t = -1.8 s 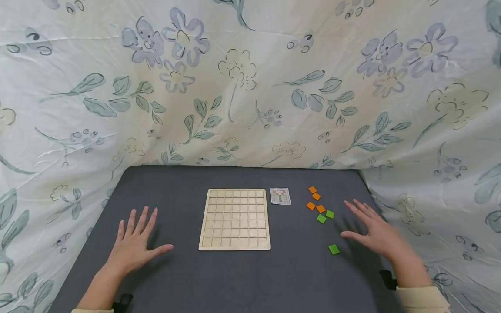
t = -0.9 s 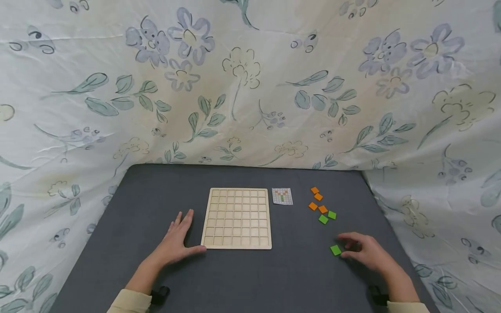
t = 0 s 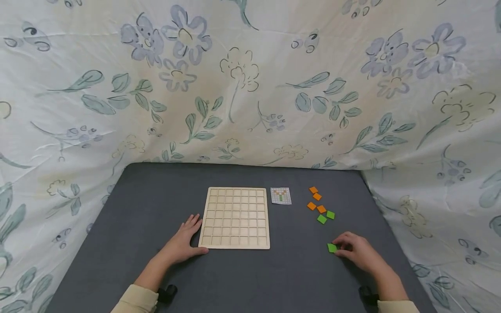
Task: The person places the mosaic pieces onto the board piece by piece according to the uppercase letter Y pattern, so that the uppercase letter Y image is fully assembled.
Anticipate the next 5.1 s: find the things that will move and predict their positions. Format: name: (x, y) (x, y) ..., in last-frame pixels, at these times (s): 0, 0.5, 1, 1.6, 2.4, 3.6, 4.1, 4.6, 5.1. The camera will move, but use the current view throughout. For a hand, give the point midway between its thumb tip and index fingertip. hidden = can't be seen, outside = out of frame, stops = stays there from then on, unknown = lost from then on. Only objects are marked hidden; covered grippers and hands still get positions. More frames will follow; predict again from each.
green square mosaic tile: (333, 248) (330, 237) (328, 233) (323, 231) (312, 229) (293, 225) (287, 225) (279, 223) (273, 222)
right hand: (336, 251) (332, 240) (331, 236) (326, 234) (316, 233) (295, 230) (289, 229) (282, 226) (276, 225)

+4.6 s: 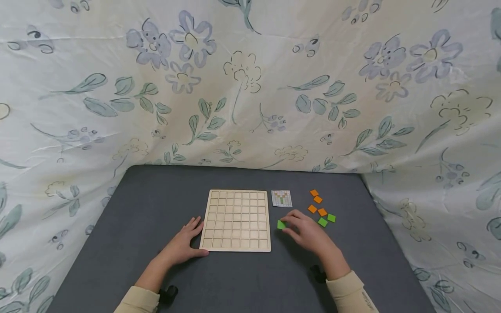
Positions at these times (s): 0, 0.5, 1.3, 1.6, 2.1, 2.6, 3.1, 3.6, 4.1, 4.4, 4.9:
green square mosaic tile: (281, 225) (275, 223) (263, 225) (256, 226) (248, 231) (240, 232) stops
right hand: (283, 228) (278, 227) (265, 229) (258, 230) (250, 233) (241, 235) (239, 236) (237, 235) (236, 234) (238, 230) (243, 225)

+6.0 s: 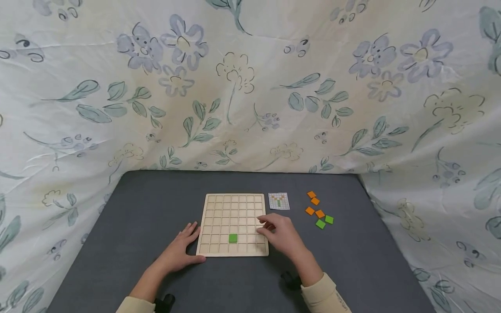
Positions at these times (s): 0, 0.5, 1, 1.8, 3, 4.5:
right hand: (258, 227) (270, 228) (281, 225) (299, 222) (326, 219) (333, 222)

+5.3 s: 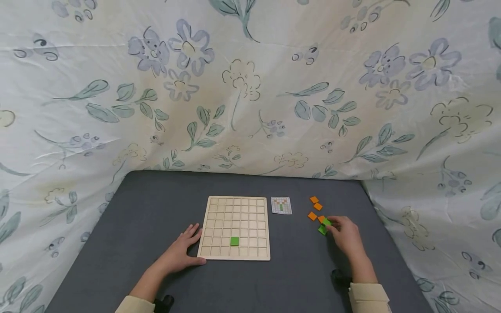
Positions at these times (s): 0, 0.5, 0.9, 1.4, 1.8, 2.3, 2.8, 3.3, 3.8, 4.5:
green square mosaic tile: (326, 223) (316, 221) (309, 222) (297, 225) (286, 225) (278, 223) (269, 224) (260, 225) (246, 228) (235, 234)
right hand: (330, 225) (320, 223) (311, 224) (299, 227) (288, 227) (279, 226) (270, 226) (260, 226) (247, 230) (235, 235)

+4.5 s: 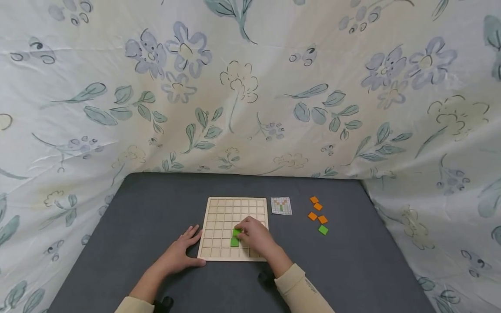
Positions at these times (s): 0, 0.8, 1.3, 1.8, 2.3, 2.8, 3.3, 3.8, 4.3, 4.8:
right hand: (236, 233) (235, 234) (236, 232) (245, 228) (254, 226) (264, 224) (276, 227) (290, 224) (302, 224) (313, 225)

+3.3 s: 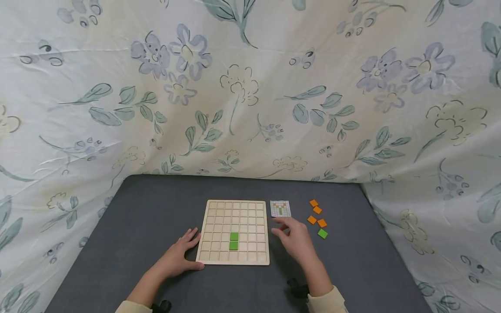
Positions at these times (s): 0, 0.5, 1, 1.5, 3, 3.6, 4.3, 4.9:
green square mosaic tile: (323, 234) (323, 234) (323, 234) (323, 234) (323, 234) (314, 228) (298, 225) (284, 223)
right hand: (274, 227) (288, 225) (300, 225) (311, 226) (326, 237) (317, 231) (300, 228) (285, 226)

